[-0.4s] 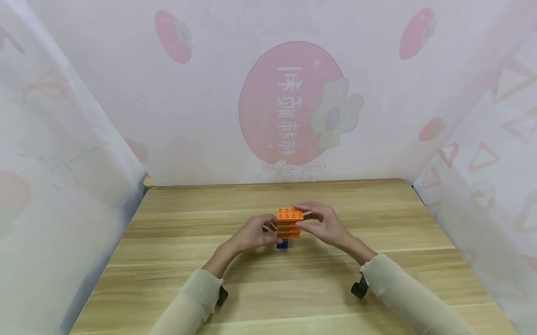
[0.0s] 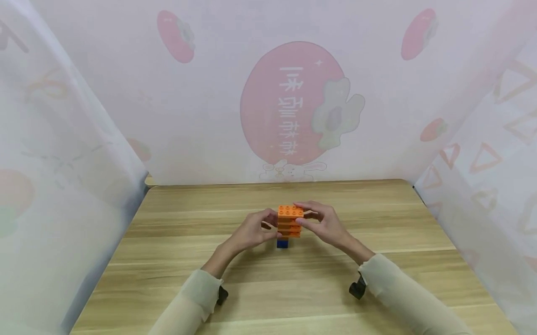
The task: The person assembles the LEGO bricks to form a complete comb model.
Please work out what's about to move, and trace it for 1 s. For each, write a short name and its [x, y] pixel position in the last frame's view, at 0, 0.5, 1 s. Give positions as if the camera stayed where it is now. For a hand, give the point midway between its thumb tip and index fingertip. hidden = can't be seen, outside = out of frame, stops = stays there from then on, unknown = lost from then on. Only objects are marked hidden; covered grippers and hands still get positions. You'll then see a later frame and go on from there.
orange and blue LEGO comb: [288, 226] [288, 220] [285, 215]
left hand: [271, 227] [271, 219] [269, 213]
right hand: [285, 211] [286, 199] [280, 196]

